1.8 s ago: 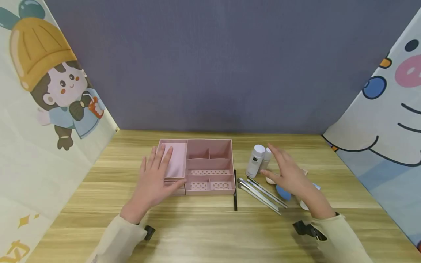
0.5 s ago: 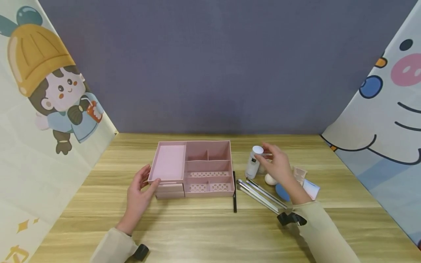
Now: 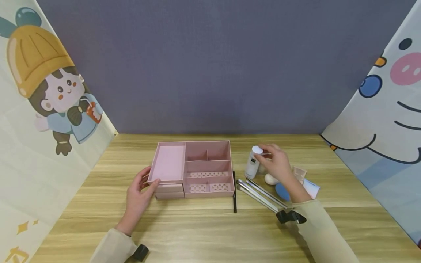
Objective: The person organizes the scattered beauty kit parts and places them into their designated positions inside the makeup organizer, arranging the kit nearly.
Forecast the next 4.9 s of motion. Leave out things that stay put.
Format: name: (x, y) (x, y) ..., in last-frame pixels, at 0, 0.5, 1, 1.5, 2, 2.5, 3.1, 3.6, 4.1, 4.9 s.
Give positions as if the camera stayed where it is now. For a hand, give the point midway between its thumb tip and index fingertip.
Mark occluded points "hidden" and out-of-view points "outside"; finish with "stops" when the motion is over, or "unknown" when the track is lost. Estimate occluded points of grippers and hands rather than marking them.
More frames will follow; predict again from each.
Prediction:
white bottle with black label: (253, 162) (253, 163) (251, 158) (247, 150) (242, 143) (232, 138) (216, 139) (205, 141) (197, 141) (191, 146)
right hand: (260, 151) (260, 152) (258, 144) (253, 135) (248, 126) (238, 120) (219, 122) (207, 124) (199, 125) (192, 134)

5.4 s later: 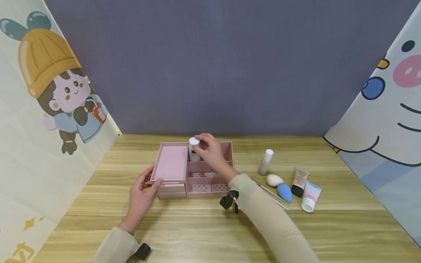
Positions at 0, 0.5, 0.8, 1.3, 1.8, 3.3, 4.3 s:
right hand: (195, 142) (195, 144) (194, 145) (194, 145) (207, 140) (258, 138) (274, 153)

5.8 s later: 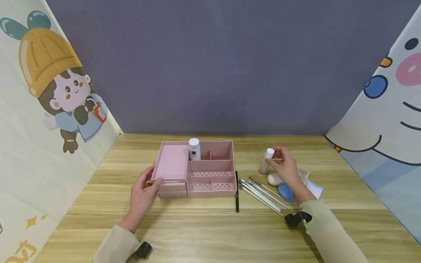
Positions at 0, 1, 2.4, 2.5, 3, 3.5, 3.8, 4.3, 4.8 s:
slim frosted bottle with white cap: (266, 161) (261, 156) (242, 146) (241, 145) (228, 143) (219, 144) (213, 145) (210, 147) (207, 150)
right hand: (271, 155) (267, 149) (247, 138) (245, 137) (232, 135) (223, 137) (218, 139) (214, 141) (211, 145)

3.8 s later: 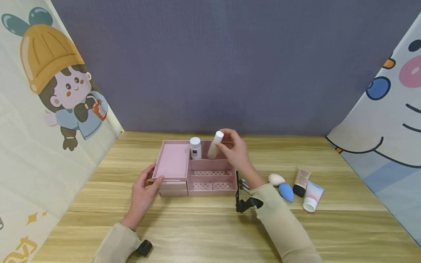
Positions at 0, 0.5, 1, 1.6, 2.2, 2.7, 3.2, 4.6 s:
slim frosted bottle with white cap: (215, 145) (211, 147) (209, 149) (207, 151) stops
right hand: (220, 138) (215, 141) (212, 145) (210, 147) (209, 150) (208, 150) (212, 146) (254, 148)

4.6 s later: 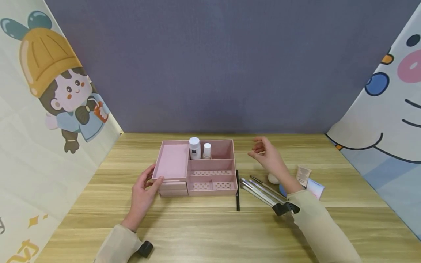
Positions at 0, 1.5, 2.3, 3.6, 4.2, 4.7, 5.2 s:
beige tube with black cap: (302, 178) (302, 178) (301, 181) (299, 174) (296, 159) (291, 151) (279, 149)
right hand: (253, 147) (307, 162) (312, 170) (304, 162) (304, 147) (301, 141) (289, 139)

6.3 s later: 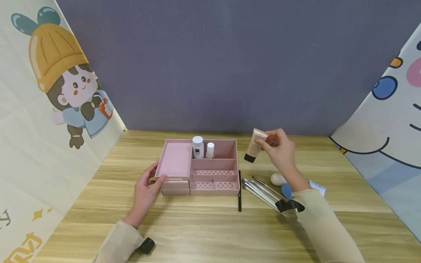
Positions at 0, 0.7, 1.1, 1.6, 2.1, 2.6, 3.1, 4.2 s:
beige tube with black cap: (255, 145) (247, 144) (242, 143) (237, 143) (233, 143) (229, 143) (223, 147) (220, 153)
right hand: (264, 138) (256, 135) (249, 133) (243, 141) (241, 135) (237, 136) (231, 141) (225, 149)

